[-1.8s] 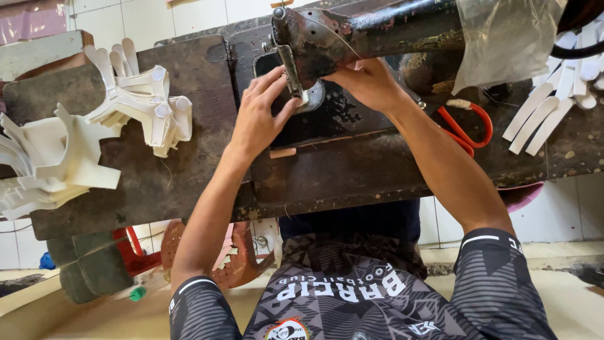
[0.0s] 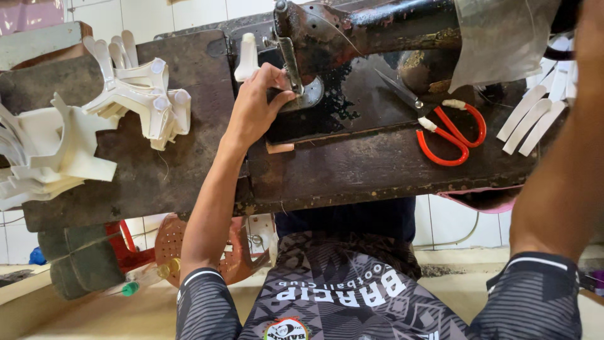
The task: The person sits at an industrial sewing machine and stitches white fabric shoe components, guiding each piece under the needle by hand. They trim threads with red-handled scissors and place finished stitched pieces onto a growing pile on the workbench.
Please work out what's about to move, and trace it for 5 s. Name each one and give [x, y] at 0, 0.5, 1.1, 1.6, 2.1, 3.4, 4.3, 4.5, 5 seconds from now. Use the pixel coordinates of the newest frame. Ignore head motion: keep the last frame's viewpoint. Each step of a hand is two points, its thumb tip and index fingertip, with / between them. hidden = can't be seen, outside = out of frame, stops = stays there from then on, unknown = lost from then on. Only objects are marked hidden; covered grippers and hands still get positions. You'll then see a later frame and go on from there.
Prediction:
white Y-shaped fabric shoe piece: [247, 66] [250, 63] [258, 114] [268, 130] [268, 130] [268, 130] [284, 93] [279, 90] [278, 89]
white fabric strap: [541, 129] [541, 129] [541, 129] [541, 129] [564, 124] [353, 170] [333, 110] [322, 96] [321, 93]
left hand: [293, 95]/[280, 82] [244, 69]/[232, 57] [251, 116]/[205, 82] [405, 152]/[416, 141] [510, 164]/[522, 153] [351, 150]/[345, 151] [295, 116]/[293, 106] [297, 120]/[294, 110] [296, 120]/[296, 103]

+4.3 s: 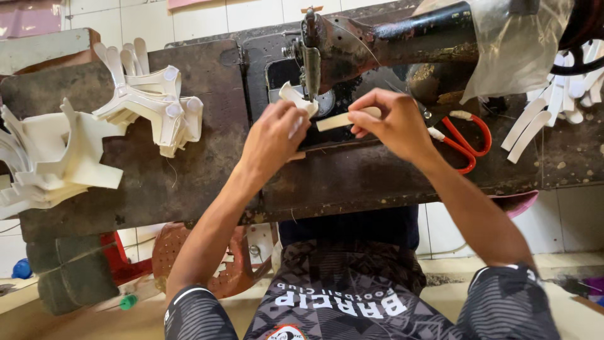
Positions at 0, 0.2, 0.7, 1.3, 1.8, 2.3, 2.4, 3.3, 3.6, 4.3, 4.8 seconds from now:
white Y-shaped fabric shoe piece: [297, 102] [292, 98] [292, 98] [289, 95] [290, 92] [290, 91] [290, 90] [290, 82] [288, 83] [347, 130] [344, 129]
white fabric strap: [345, 119] [333, 105] [332, 103] [337, 99] [337, 103] [327, 99] [328, 99] [329, 95] [336, 94] hidden hidden
left hand: [308, 124]/[305, 114] [310, 129]/[307, 119] [308, 128]/[309, 112] [305, 129]/[313, 104] [303, 124]/[308, 106] stops
right hand: [355, 116]/[356, 113] [339, 100]/[342, 100] [334, 96]/[336, 96] [578, 25]/[581, 20] [336, 62]/[329, 50] [338, 108]/[333, 101] [338, 107]/[333, 100] [334, 100]/[331, 94] [344, 78]/[350, 79] [329, 69]/[331, 33] [332, 73]/[326, 65]

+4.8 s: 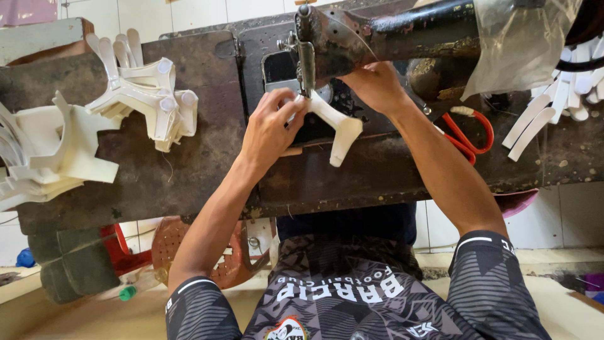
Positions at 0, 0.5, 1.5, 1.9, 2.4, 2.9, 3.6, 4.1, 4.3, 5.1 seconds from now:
white Y-shaped fabric shoe piece: [342, 125] [343, 118] [342, 117] [322, 107] [322, 104] [324, 100] [268, 68] [269, 62] [270, 57] [269, 32]
white fabric strap: hidden hidden hidden hidden hidden hidden [312, 129] [310, 126] [309, 120] [308, 100]
left hand: [302, 112]/[303, 103] [304, 107]/[300, 101] [308, 114]/[303, 106] [299, 102]/[293, 91] [296, 100]/[290, 95] [299, 97]/[290, 96] [317, 124]/[301, 113] [307, 114]/[296, 84] [304, 121]/[296, 84] [303, 111]/[297, 80]
right hand: [330, 66]/[324, 59] [330, 68]/[325, 60] [331, 65]/[324, 47] [333, 61]/[325, 37] [332, 66]/[326, 60] [331, 66]/[327, 63] [337, 67]/[334, 56] [326, 118]/[320, 107] stops

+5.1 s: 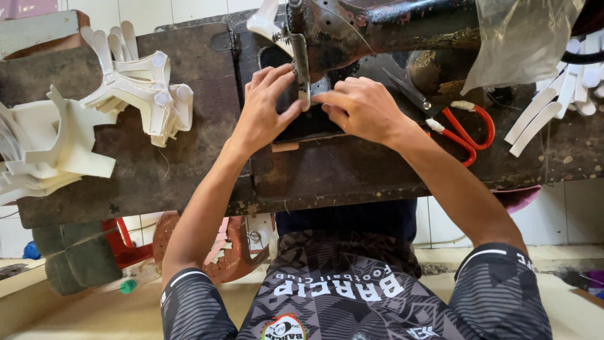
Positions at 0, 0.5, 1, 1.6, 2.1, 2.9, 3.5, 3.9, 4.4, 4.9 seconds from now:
white Y-shaped fabric shoe piece: [264, 24] [261, 19] [237, 41] [225, 143] [295, 183] [341, 162] [347, 139] [340, 129] [340, 117] [341, 112]
white fabric strap: [305, 94] [304, 90] [293, 76] [286, 93] [297, 101] [306, 108] [307, 99] hidden hidden hidden
black sewing machine handwheel: [587, 36] [587, 36] [587, 36] [587, 36] [587, 36] [587, 36] [587, 36] [587, 36] [597, 24] outside
left hand: [301, 105]/[294, 73] [302, 96]/[301, 72] [299, 95]/[294, 80] [300, 111]/[289, 89] [302, 121]/[297, 101] [306, 130]/[302, 104] [310, 125]/[300, 97] [306, 111]/[287, 78] [302, 99]/[286, 72] [298, 97]/[282, 94]
right hand: [326, 108]/[319, 98] [330, 60]/[330, 63] [329, 66]/[324, 69] [331, 71]/[326, 69] [331, 70]/[326, 70] [324, 109]/[316, 97] [327, 108]/[315, 98] [340, 109]/[335, 101] unknown

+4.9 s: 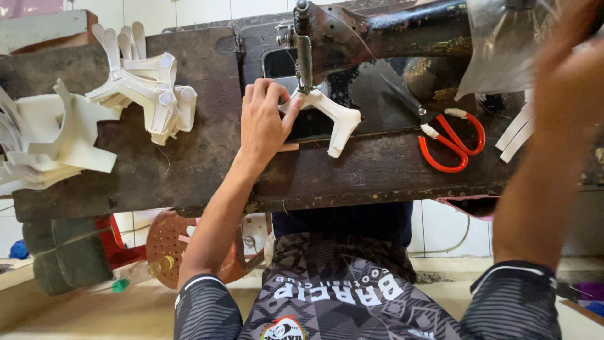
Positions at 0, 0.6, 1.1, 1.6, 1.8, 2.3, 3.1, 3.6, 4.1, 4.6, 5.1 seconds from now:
white Y-shaped fabric shoe piece: [340, 115] [341, 109] [343, 106] [305, 157] [287, 137] [250, 104] [273, 100] [269, 96] [268, 78] [277, 54] [281, 51]
white fabric strap: hidden [294, 61] [289, 62] [253, 113] [235, 90] [231, 69] [240, 58] [243, 57] [253, 36] [287, 15] [294, 18]
small white velcro patch: hidden hidden hidden hidden hidden [374, 259] [305, 106] [306, 102] [304, 93] stops
black sewing machine handwheel: [585, 28] [584, 37] outside [589, 19] [571, 36] [571, 36] [571, 36] [571, 36] [578, 57] [572, 55] [565, 53]
left hand: [299, 100]/[284, 96] [300, 104]/[287, 109] [300, 111]/[288, 118] [261, 159]/[253, 168] [246, 138]/[236, 145] [308, 117]/[299, 110] [305, 127]/[298, 117] [303, 129]/[307, 103] [300, 119]/[309, 94] [291, 110]/[300, 99] [288, 108]/[296, 96]
right hand: [552, 19]/[544, 18] [328, 52]/[324, 38] outside outside outside [392, 232]/[389, 224] [318, 101]/[320, 97] [322, 112]/[331, 107] [560, 23]/[571, 21] [352, 88]/[341, 78] [338, 56]/[329, 35]

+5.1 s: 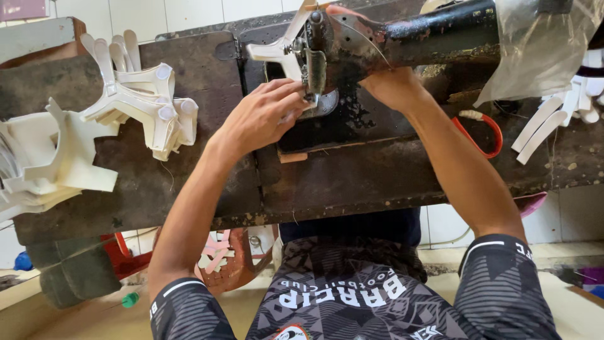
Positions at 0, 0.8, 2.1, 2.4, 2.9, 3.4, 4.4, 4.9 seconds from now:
white Y-shaped fabric shoe piece: [285, 57] [326, 119] [303, 83] [321, 96] [288, 65] [306, 115] [306, 106] [264, 69]
white fabric strap: [298, 21] [237, 122] [348, 83] [326, 80] [285, 75] [238, 69] [240, 51] [241, 31]
left hand: [295, 116]/[302, 103] [331, 132]/[314, 105] [318, 126]/[300, 112] [302, 102]/[303, 79] [305, 120]/[298, 97] [310, 129]/[304, 110] [309, 116]/[297, 93] [303, 103]/[294, 86]
right hand: [347, 61]/[338, 40] [346, 73]/[336, 67] [360, 73]/[365, 59] [337, 64]/[341, 39] [339, 80]/[355, 94] [337, 77]/[339, 83] [338, 80]/[353, 90] [576, 38]/[569, 34]

